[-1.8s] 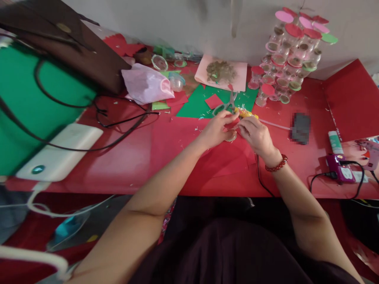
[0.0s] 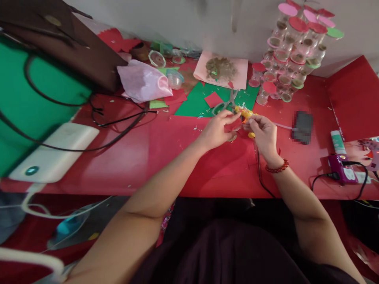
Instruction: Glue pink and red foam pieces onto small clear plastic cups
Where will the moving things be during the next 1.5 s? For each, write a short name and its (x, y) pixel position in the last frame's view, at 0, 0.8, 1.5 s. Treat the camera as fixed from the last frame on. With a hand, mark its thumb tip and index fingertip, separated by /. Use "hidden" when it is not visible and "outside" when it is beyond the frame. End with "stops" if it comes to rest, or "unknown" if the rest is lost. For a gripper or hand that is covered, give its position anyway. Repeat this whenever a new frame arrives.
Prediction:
right hand: (249, 119)/(247, 121) (238, 130)/(241, 136) (242, 130)/(236, 131)

